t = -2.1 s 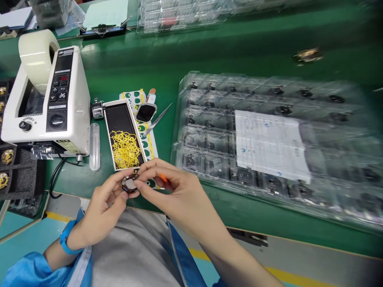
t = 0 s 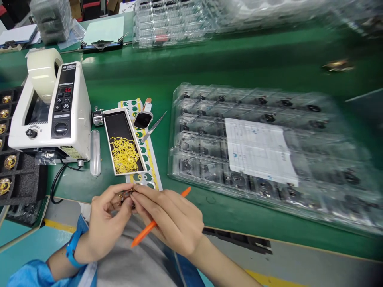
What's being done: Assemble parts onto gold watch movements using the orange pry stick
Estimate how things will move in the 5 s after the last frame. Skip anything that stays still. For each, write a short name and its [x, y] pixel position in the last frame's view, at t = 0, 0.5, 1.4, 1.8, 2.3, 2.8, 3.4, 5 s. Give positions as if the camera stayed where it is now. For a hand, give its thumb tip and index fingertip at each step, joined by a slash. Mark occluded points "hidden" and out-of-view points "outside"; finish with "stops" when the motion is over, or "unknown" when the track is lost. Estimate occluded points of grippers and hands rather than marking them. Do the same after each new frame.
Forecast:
orange pry stick: [160, 218] [158, 216] [163, 228] [181, 223] [169, 226] [160, 211] [160, 213] hidden
gold watch case with movement: [127, 197] [125, 200] [129, 205] [127, 203] [124, 210] [125, 202] [123, 206] hidden
left hand: [132, 196]/[135, 184] [129, 200]/[137, 189] [133, 206]/[140, 197] [133, 193]/[123, 196] [144, 211]/[127, 210] [138, 201]/[131, 203] [116, 206]/[130, 202] [43, 165]/[54, 170]
right hand: [138, 200]/[131, 196] [138, 202]/[131, 197] [140, 206]/[133, 204] [150, 197]/[143, 197] [136, 206]/[136, 215] [138, 196]/[143, 214] [136, 207]/[130, 217] unknown

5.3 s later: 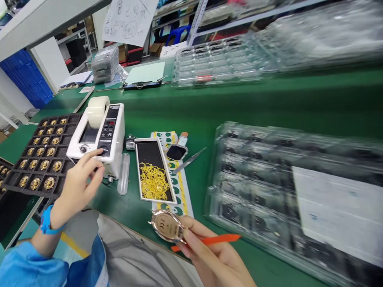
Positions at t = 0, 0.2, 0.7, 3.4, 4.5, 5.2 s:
orange pry stick: [206, 242] [212, 245] [219, 257] [211, 250] [202, 255] [250, 276]
gold watch case with movement: [167, 226] [169, 228] [172, 234] [199, 118] stops
gold watch case with movement: [49, 183] [49, 183] [49, 183] [143, 196] [161, 205] [154, 211]
left hand: [99, 173]/[102, 185] [125, 202]/[120, 218] [166, 228]/[162, 245] [141, 194]/[146, 184] [159, 207]/[157, 190] [168, 216]/[160, 208]
right hand: [181, 229]/[170, 239] [185, 228]/[173, 241] [187, 235]/[174, 246] [196, 238]/[182, 236] [180, 231]/[166, 222] [253, 283]/[198, 248]

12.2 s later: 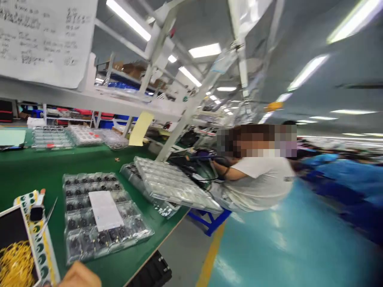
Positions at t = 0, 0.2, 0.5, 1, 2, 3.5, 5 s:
orange pry stick: hidden [101, 280] outside outside outside outside outside

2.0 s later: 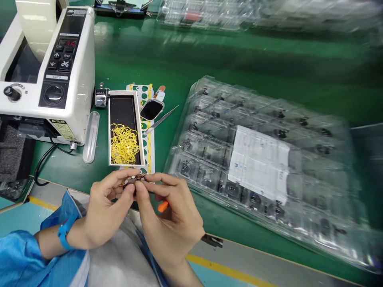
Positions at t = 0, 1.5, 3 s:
orange pry stick: [163, 206] [159, 227] [154, 241]
gold watch case with movement: [133, 182] [119, 192] [107, 197]
left hand: [137, 185]/[141, 175] [118, 194]/[131, 184] [120, 202]/[118, 179]
right hand: [140, 184]/[140, 188] [133, 198]/[125, 192] [125, 200]/[119, 208]

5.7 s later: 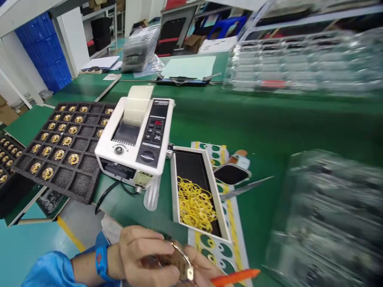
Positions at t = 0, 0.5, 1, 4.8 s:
gold watch case with movement: [74, 159] [74, 159] [74, 159] [186, 222]

